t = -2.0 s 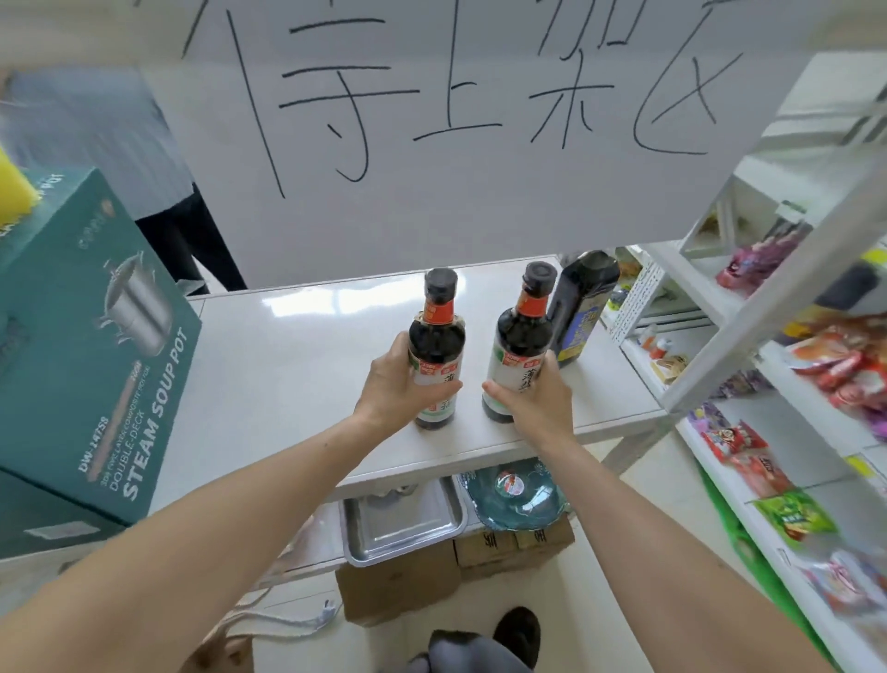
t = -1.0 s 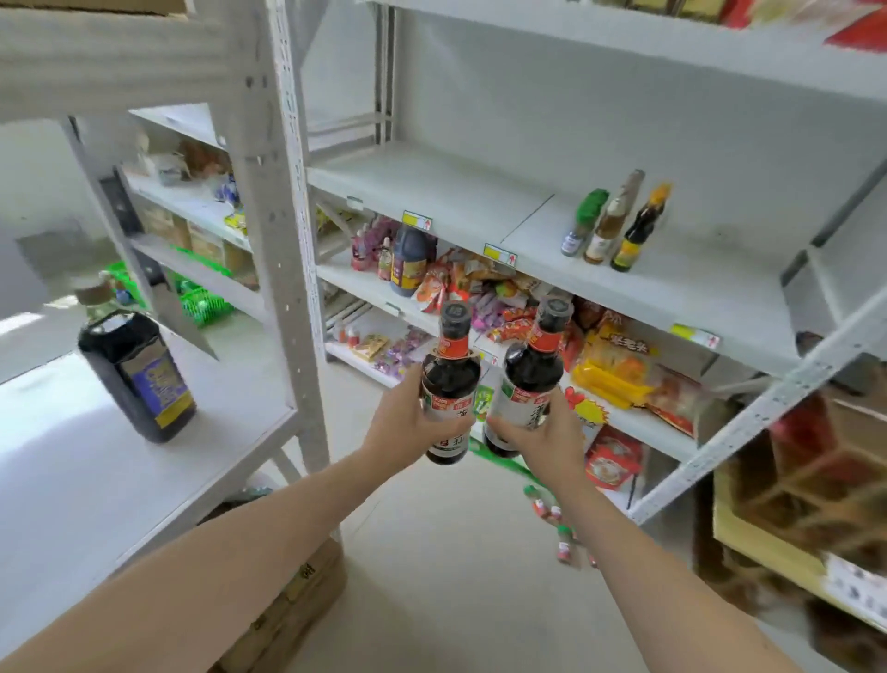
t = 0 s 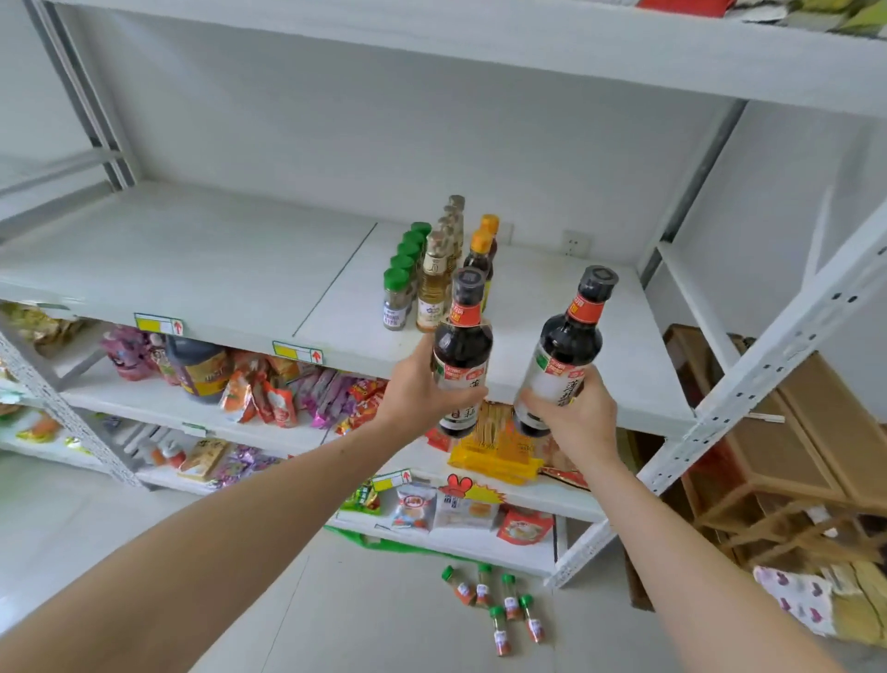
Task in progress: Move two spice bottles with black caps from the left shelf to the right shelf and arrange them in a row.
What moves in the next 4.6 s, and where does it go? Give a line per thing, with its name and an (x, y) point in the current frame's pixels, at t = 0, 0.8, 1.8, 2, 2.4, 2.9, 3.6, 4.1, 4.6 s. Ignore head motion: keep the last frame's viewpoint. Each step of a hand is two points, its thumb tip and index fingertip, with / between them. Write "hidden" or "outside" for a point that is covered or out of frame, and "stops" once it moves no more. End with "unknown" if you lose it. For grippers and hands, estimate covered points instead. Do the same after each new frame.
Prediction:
black-capped soy sauce bottle: (462, 355) (537, 277) (531, 269) (528, 263) (527, 254) (528, 252) (526, 252) (522, 244) (522, 244)
black-capped soy sauce bottle: (564, 354) (581, 279) (578, 276) (578, 276) (577, 275) (571, 277) (570, 277) (562, 278) (531, 277)
left hand: (487, 390)/(460, 340) (547, 308)/(518, 281) (530, 322)/(512, 303) (525, 313)/(508, 295) (521, 303)/(508, 282) (519, 309)/(498, 293) (520, 305)/(507, 286) (519, 316)/(502, 302) (510, 316)/(515, 304)
right hand: (520, 393)/(555, 368) (553, 309)/(576, 295) (554, 319)/(570, 302) (553, 325)/(567, 309) (552, 325)/(566, 310) (546, 331)/(560, 314) (546, 332)/(559, 317) (539, 332)/(552, 317) (510, 329)/(527, 315)

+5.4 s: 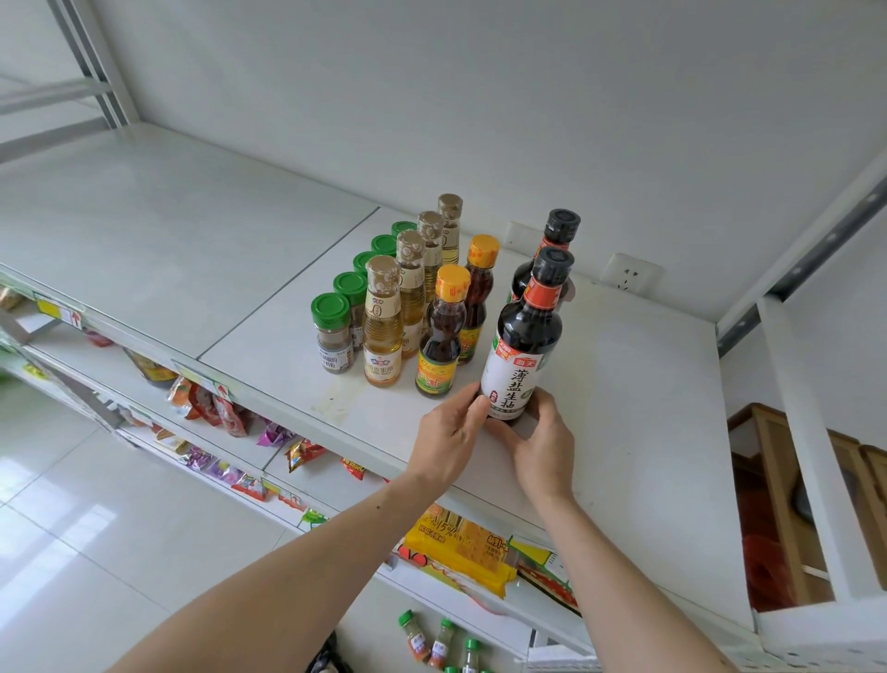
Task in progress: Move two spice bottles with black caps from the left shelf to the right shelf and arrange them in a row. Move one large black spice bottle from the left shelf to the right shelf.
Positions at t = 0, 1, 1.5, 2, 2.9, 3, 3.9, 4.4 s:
left hand: (485, 397)/(498, 387) (472, 395)/(490, 394) (465, 424)/(463, 402) (237, 493)/(245, 459) unknown
right hand: (486, 418)/(518, 392) (490, 422)/(519, 393) (502, 433)/(546, 407) (303, 484)/(334, 461) outside unknown

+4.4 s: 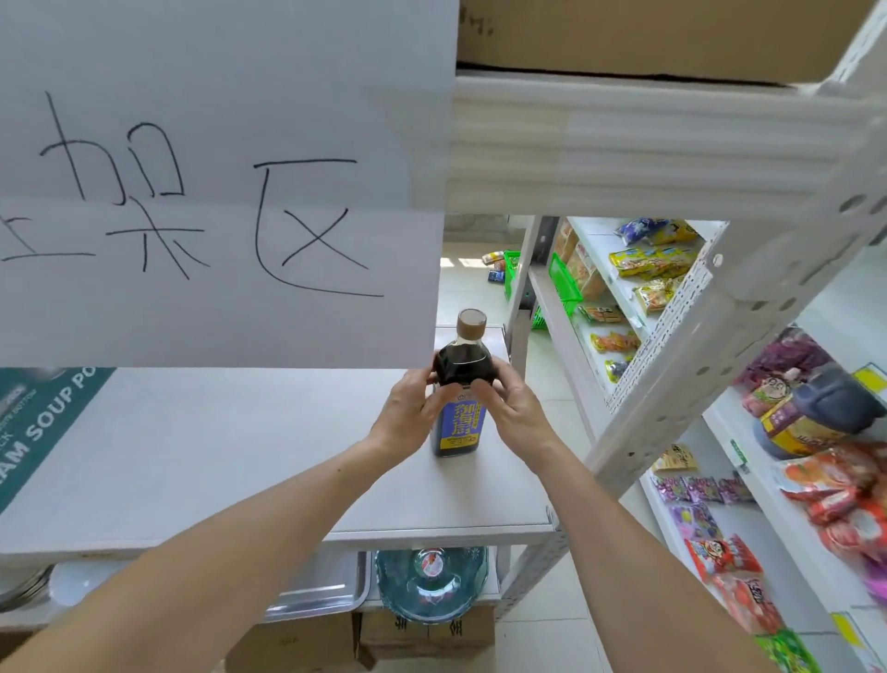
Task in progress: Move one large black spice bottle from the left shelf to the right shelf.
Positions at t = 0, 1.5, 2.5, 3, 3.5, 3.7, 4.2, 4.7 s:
large dark bottle with blue label: (462, 389) outside hidden hidden hidden hidden hidden outside
left hand: (453, 383)/(454, 365) outside unknown
right hand: (471, 381)/(468, 360) outside unknown

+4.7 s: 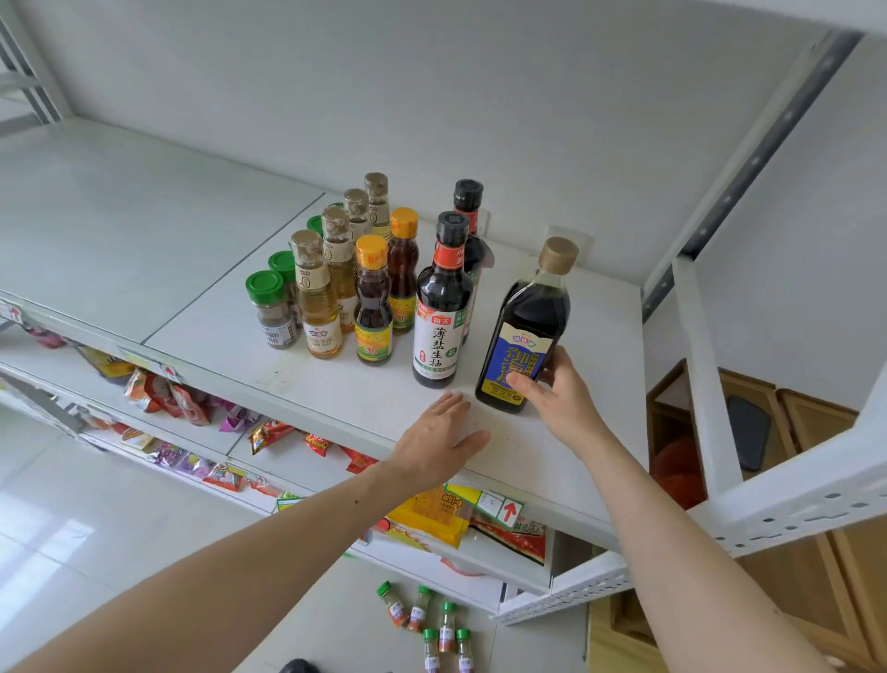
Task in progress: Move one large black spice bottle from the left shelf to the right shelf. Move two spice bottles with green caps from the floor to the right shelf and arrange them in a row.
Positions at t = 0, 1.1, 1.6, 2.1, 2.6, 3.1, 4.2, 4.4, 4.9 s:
green-capped spice jar with orange label: (392, 604) (392, 604) (392, 604) (394, 605) (388, 606) (354, 639) (123, 441) (112, 361) (177, 259)
green-capped spice jar with orange label: (419, 609) (419, 609) (419, 609) (420, 609) (418, 616) (393, 652) (186, 452) (180, 369) (212, 288)
left hand: (485, 428)/(463, 393) (352, 594)/(361, 578) (370, 610)/(365, 597) (392, 589)/(380, 581) (386, 592)/(384, 584) (356, 625)/(357, 603) (149, 412)/(165, 378) (134, 334)/(149, 307) (193, 246)/(198, 219)
right hand: (508, 375)/(525, 349) (435, 589)/(446, 584) (421, 616)/(424, 620) (416, 595)/(431, 597) (414, 600)/(423, 606) (390, 630)/(414, 614) (155, 427)/(195, 394) (143, 349)/(191, 306) (179, 281)/(207, 244)

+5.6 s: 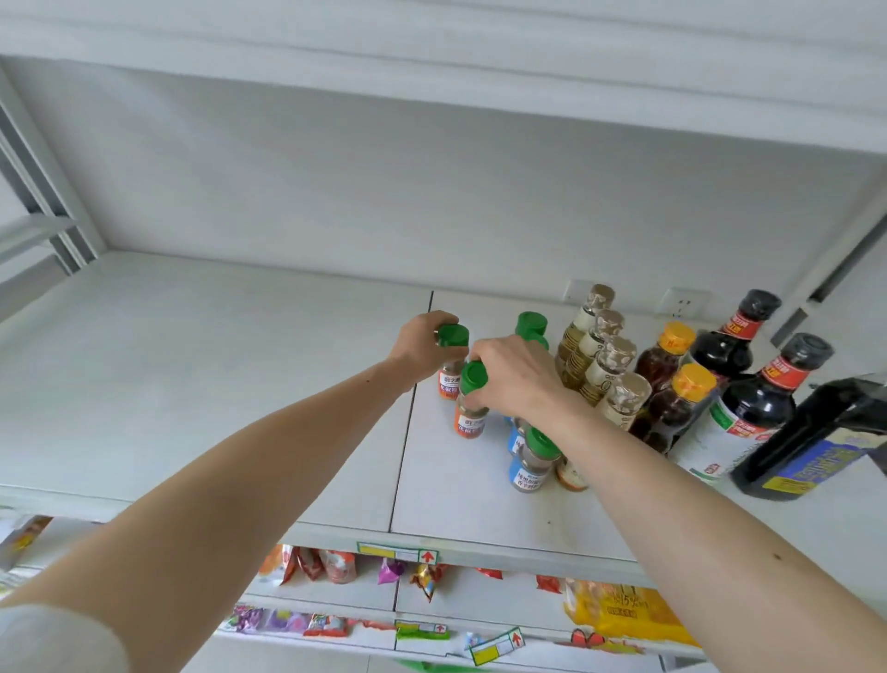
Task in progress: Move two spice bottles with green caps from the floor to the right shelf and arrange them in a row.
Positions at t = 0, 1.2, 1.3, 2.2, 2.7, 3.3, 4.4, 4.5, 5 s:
green-capped spice jar with orange label: (450, 362) (466, 361) (469, 358) (479, 344) (477, 337) stops
green-capped spice jar with orange label: (471, 401) (470, 419) (470, 419) (470, 419) (470, 419) (470, 397) (482, 376) (482, 375) (482, 367)
left hand: (463, 354)/(455, 325) (459, 344)/(469, 368) (463, 341)/(475, 364) (471, 329)/(467, 352) (461, 373)/(451, 399) (466, 375)/(465, 403) (478, 354)/(479, 380) (479, 353)/(481, 379) (477, 344)/(479, 369)
right hand: (471, 395)/(478, 363) (473, 342)/(473, 350) (478, 338)/(477, 346) (480, 330)/(468, 336) (467, 357)/(478, 376) (480, 372)/(466, 376) (489, 343)/(475, 362) (488, 343)/(472, 360) (491, 336)/(480, 349)

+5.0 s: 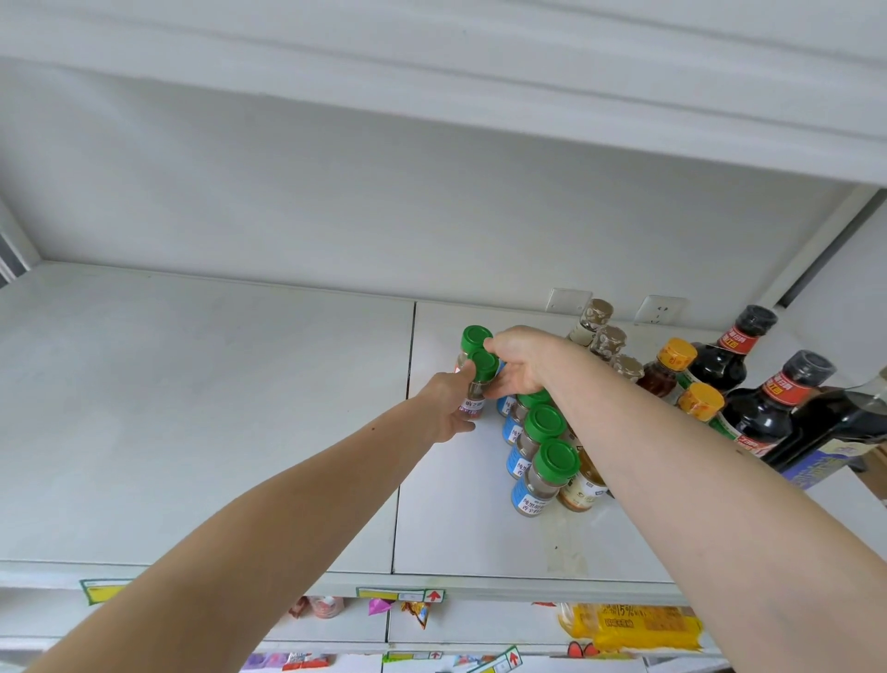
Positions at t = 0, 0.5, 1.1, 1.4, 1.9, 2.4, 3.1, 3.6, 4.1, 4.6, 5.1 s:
left hand: (474, 362)/(474, 386) (474, 366)/(463, 390) (461, 445)/(455, 458) (513, 578)/(508, 583) outside outside outside outside outside outside outside
right hand: (489, 354)/(477, 367) (495, 359)/(486, 373) (501, 448)/(501, 447) (564, 586)/(550, 583) outside outside outside outside outside outside outside

